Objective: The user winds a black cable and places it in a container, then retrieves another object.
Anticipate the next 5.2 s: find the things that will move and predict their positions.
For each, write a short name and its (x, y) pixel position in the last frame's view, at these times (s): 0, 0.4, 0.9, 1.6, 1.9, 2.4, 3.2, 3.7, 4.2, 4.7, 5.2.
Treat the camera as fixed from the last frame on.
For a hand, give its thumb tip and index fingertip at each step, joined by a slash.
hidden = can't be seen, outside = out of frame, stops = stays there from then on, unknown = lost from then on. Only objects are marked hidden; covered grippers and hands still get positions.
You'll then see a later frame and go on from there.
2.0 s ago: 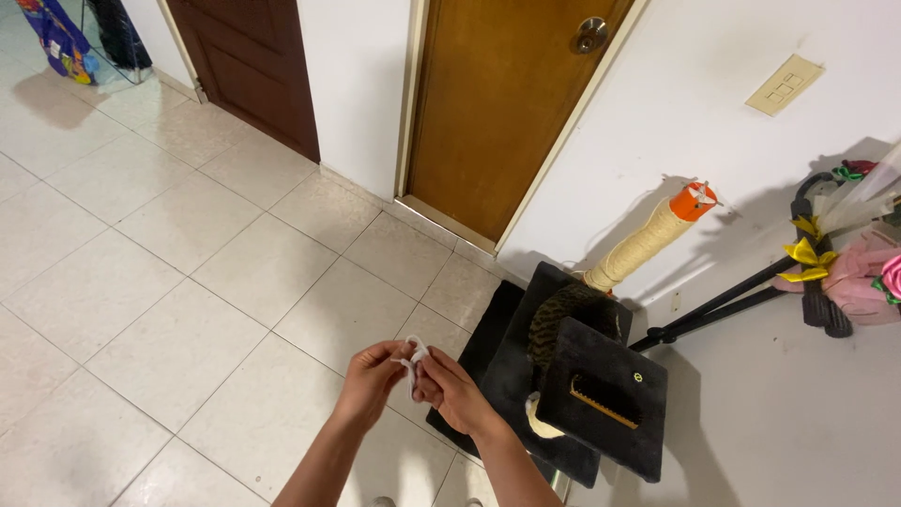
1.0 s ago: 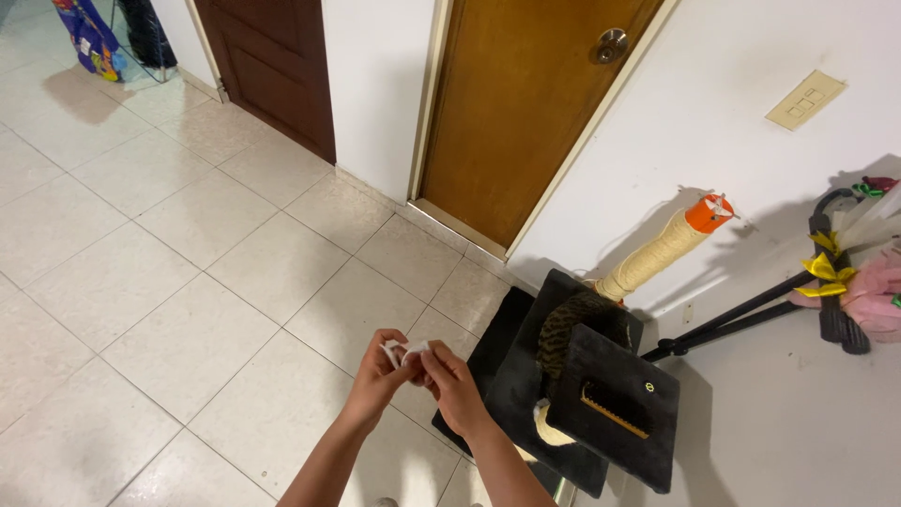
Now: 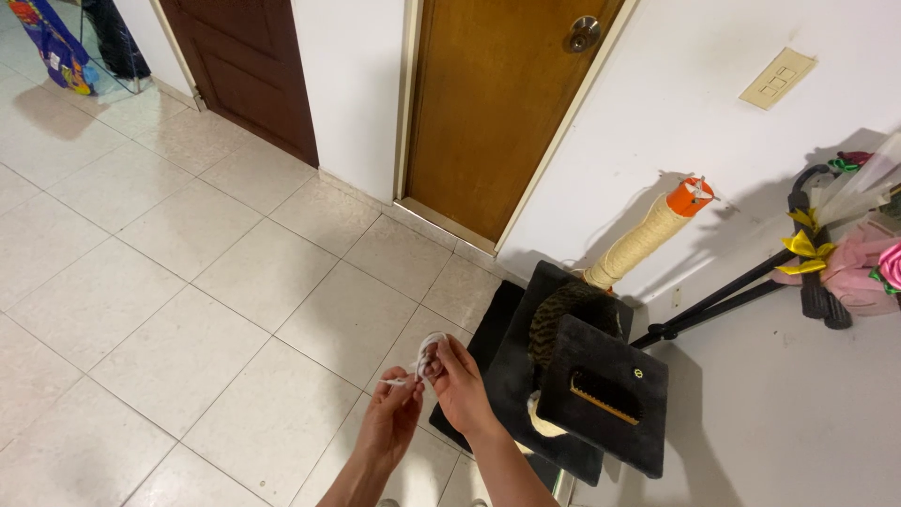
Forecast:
coiled white cable: (425, 358) (415, 363) (398, 356) (312, 439) outside outside outside outside outside hidden hidden
left hand: (405, 380)/(402, 371) (413, 361)/(419, 360) (395, 358)/(410, 356) (304, 466)/(303, 462) outside outside outside outside outside unknown
right hand: (448, 342)/(438, 344) (430, 351)/(412, 344) (410, 345)/(393, 349) (320, 429)/(309, 446) outside outside outside outside outside unknown

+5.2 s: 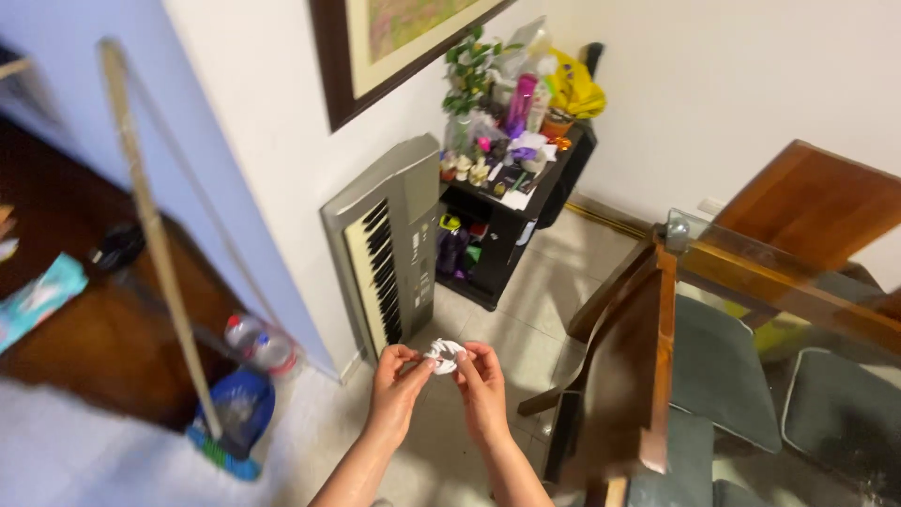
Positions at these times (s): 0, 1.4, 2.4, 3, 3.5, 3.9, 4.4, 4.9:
coiled white cable: (445, 356) (512, 169) (508, 159) (509, 162) (509, 162) (509, 162) hidden hidden
left hand: (425, 361)/(414, 352) (505, 170)/(505, 168) (509, 169)/(508, 167) (526, 167)/(530, 174) (552, 192)/(544, 205) (606, 259)/(584, 270) outside outside
right hand: (461, 354)/(462, 346) (515, 177)/(515, 175) (527, 169)/(523, 170) (551, 176)/(541, 179) (573, 210)/(558, 213) (619, 303)/(598, 299) outside outside

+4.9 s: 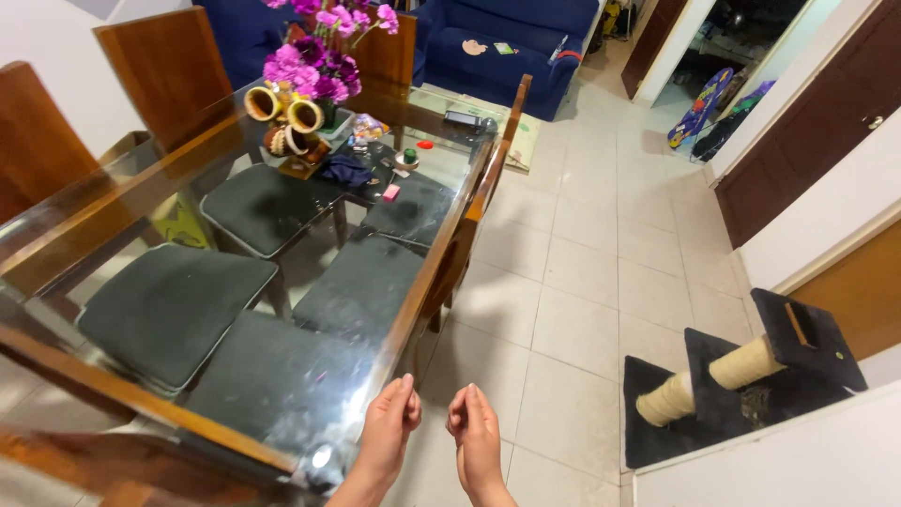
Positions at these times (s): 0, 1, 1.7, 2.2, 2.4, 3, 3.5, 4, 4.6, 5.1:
small pink box: (391, 192) (391, 192) (391, 192) (391, 192) (393, 193) (394, 190) (386, 185) (483, 73) (669, 119) (778, 220)
gray comb: (398, 169) (398, 169) (398, 169) (398, 169) (398, 169) (402, 176) (407, 164) (491, 93) (677, 137) (794, 234)
left hand: (405, 381)/(408, 410) (519, 139)/(518, 157) (430, 115)/(433, 127) (401, 181)/(394, 172) (396, 200)/(387, 184) (398, 189)/(389, 186) (393, 183)/(385, 182) (483, 65)/(475, 63) (667, 122)/(673, 112) (773, 221)/(785, 214)
right hand: (473, 389)/(459, 410) (535, 151)/(527, 167) (494, 101)/(492, 113) (427, 158)/(423, 159) (406, 182)/(399, 175) (412, 177)/(408, 170) (415, 167)/(412, 161) (494, 86)/(490, 88) (682, 133)/(680, 130) (792, 233)/(798, 233)

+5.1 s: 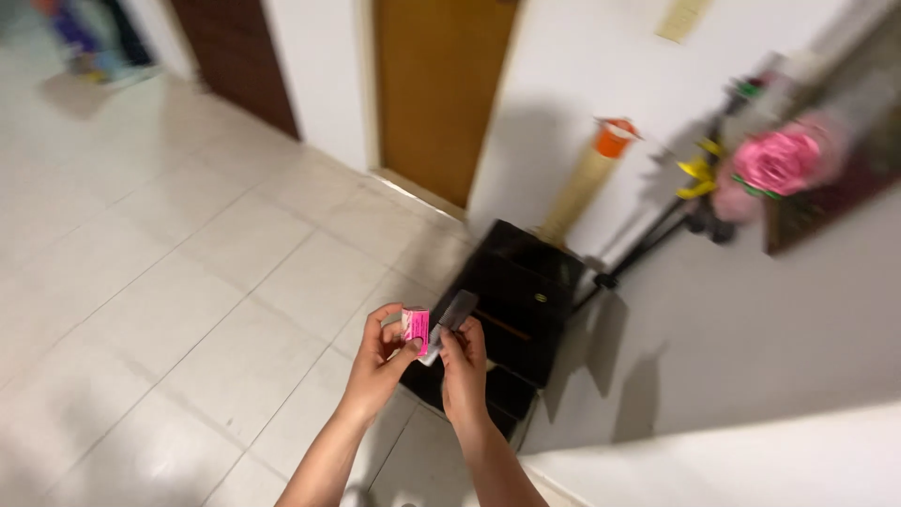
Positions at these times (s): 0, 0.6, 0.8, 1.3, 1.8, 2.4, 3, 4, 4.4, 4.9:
small pink box: (415, 331) (503, 283) (503, 295) (505, 303) (499, 271) (505, 272) (509, 257) (508, 266) stops
gray comb: (449, 324) (521, 306) (518, 319) (520, 315) (512, 281) (514, 288) (513, 281) (496, 275) stops
wooden brush with black bristles: (504, 324) (507, 325) (508, 325) (510, 326) (505, 292) (505, 291) (504, 290) (493, 289) stops
left hand: (415, 345)/(404, 306) (499, 292)/(508, 276) (496, 302)/(507, 292) (495, 317)/(517, 296) (493, 273)/(507, 266) (500, 285)/(512, 268) (500, 267)/(512, 253) (499, 246)/(503, 244) (476, 230)/(477, 249) (386, 234)/(394, 253)
right hand: (448, 329)/(449, 317) (514, 303)/(520, 304) (511, 313)/(518, 317) (506, 326)/(537, 301) (508, 287)/(521, 271) (505, 289)/(519, 271) (507, 286)/(526, 272) (514, 275)/(519, 270) (507, 254)/(493, 256) (422, 232)/(413, 248)

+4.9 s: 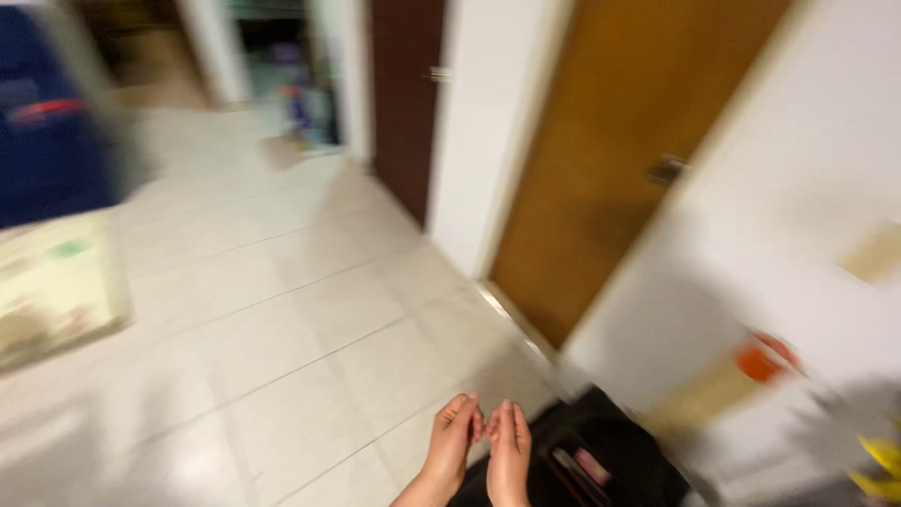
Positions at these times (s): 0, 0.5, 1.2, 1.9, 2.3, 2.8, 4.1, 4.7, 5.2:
left hand: (472, 396)/(473, 422) outside outside unknown
right hand: (509, 405)/(493, 418) outside outside unknown

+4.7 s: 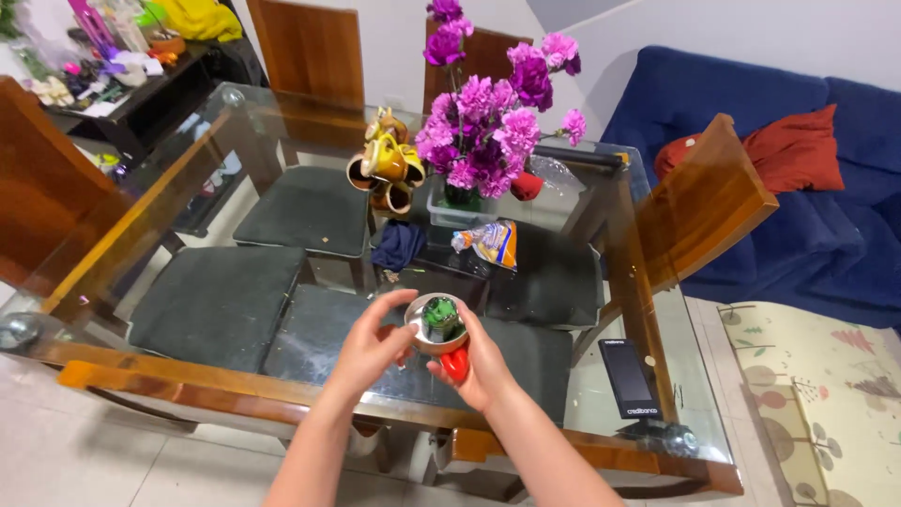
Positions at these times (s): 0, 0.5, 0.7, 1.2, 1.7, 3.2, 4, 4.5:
small potted cactus: (438, 321) (418, 252) (403, 230) (409, 267) (397, 258) (409, 269) (415, 305) (417, 311)
red oval plastic piece: (455, 365) (414, 298) (393, 275) (399, 305) (389, 296) (399, 305) (405, 339) (409, 346)
navy blue cloth: (398, 245) (398, 245) (398, 245) (398, 245) (339, 221) (332, 281) (337, 292) (340, 299)
left hand: (416, 330)/(416, 296) (347, 258)/(353, 251) (359, 269)/(369, 260) (382, 258)/(381, 256) (358, 189)/(359, 190) (328, 304)/(344, 271) (370, 296)/(374, 294) (379, 306)/(389, 299)
right hand: (466, 307)/(438, 314) (443, 258)/(425, 251) (428, 237)/(415, 231) (431, 274)/(420, 273) (421, 266)/(409, 260) (432, 275)/(419, 271) (438, 312)/(427, 307) (441, 318)/(427, 314)

